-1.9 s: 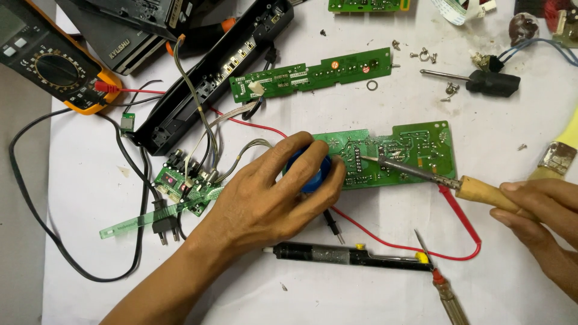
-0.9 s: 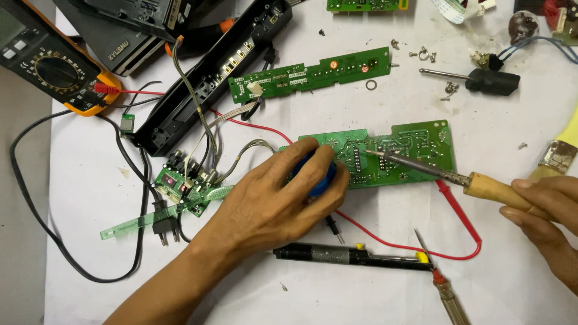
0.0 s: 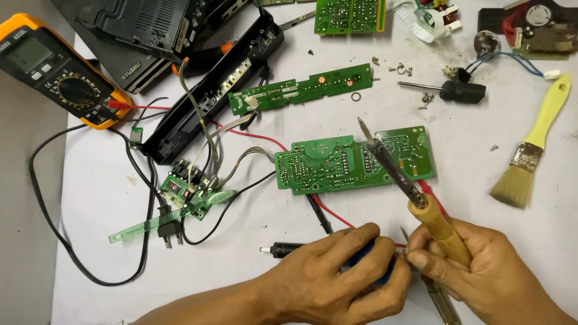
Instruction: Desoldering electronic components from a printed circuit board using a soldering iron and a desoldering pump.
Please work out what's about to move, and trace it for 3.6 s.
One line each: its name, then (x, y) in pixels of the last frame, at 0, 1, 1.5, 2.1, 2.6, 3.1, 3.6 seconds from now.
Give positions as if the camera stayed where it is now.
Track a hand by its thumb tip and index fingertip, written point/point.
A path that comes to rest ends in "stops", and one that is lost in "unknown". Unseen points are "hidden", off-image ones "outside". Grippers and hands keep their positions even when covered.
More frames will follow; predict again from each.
soldering iron with wooden handle: (423, 208) (443, 174) (479, 167) (460, 195) (457, 195) stops
blue solder wire spool: (370, 261) (326, 229) (282, 171) (292, 172) stops
left hand: (404, 272)/(405, 267) (355, 227)/(358, 225) (298, 168)/(309, 165) (319, 171)/(319, 169) (315, 169)/(317, 168) stops
right hand: (410, 255)/(415, 257) (457, 214)/(436, 204) (516, 200)/(526, 173) (501, 218)/(508, 193) (496, 219)/(504, 194) (492, 219)/(502, 192) (490, 221)/(500, 194)

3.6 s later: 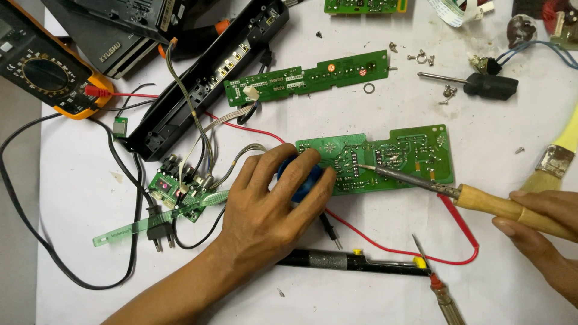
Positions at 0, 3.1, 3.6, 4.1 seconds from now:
soldering iron with wooden handle: (465, 196) (550, 121) outside outside
blue solder wire spool: (300, 179) (219, 170) stops
large green circuit board with brown component side: (371, 162) (369, 165) (400, 181) (414, 194)
left hand: (322, 175)/(328, 172) (340, 199)/(319, 144) (351, 212)/(328, 171) (356, 230)/(323, 188)
right hand: (505, 226)/(517, 197) outside unknown

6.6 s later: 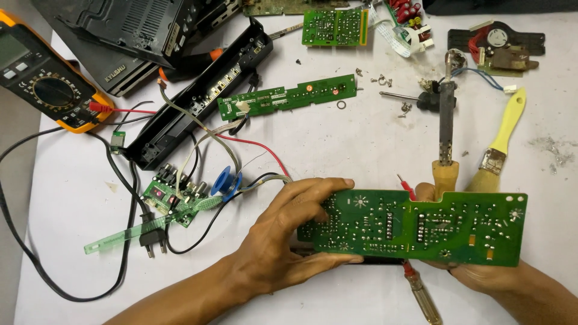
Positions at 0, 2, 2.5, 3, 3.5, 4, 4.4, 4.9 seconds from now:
soldering iron with wooden handle: (445, 169) hidden (486, 135) (475, 136) (478, 125) (470, 132) (493, 112) (513, 98)
large green circuit board with brown component side: (409, 226) (334, 127) (343, 129) (367, 152) (366, 148) (363, 160) (368, 149) (362, 147)
left hand: (357, 261)/(331, 203) (268, 145)/(275, 149) (273, 150)/(281, 149) (302, 174)/(305, 157) (285, 163)/(306, 153) (298, 186)/(309, 180) (303, 183)/(303, 177) (293, 173)/(303, 169)

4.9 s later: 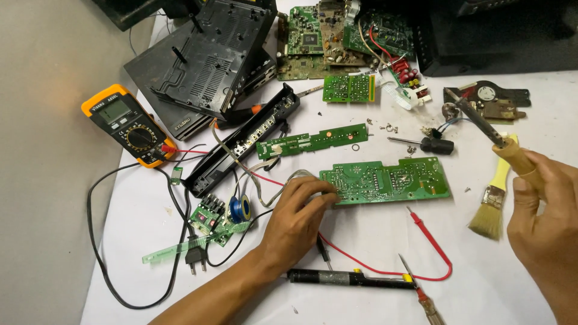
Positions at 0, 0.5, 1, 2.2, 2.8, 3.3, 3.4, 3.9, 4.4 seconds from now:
soldering iron with wooden handle: (507, 148) (506, 159) (494, 169) (483, 165) (484, 168) (484, 167) (497, 165) (528, 154) (541, 149)
large green circuit board with brown component side: (383, 181) (386, 185) (385, 184) (387, 182) (375, 172) (385, 183) (387, 185) (380, 80) hidden
left hand: (326, 200)/(335, 197) (325, 200)/(336, 197) (329, 201)/(335, 197) (344, 212)/(331, 178) (313, 182)/(310, 192) (329, 197)/(330, 182) (329, 190)/(330, 181) (275, 109)/(276, 93) outside
right hand: (526, 177)/(527, 153) (521, 192)/(526, 167) (500, 194)/(513, 172) (488, 192)/(501, 170) (488, 195)/(502, 171) (487, 194)/(504, 171) (497, 189)/(511, 168) (523, 182)/(545, 159) (537, 177)/(559, 157)

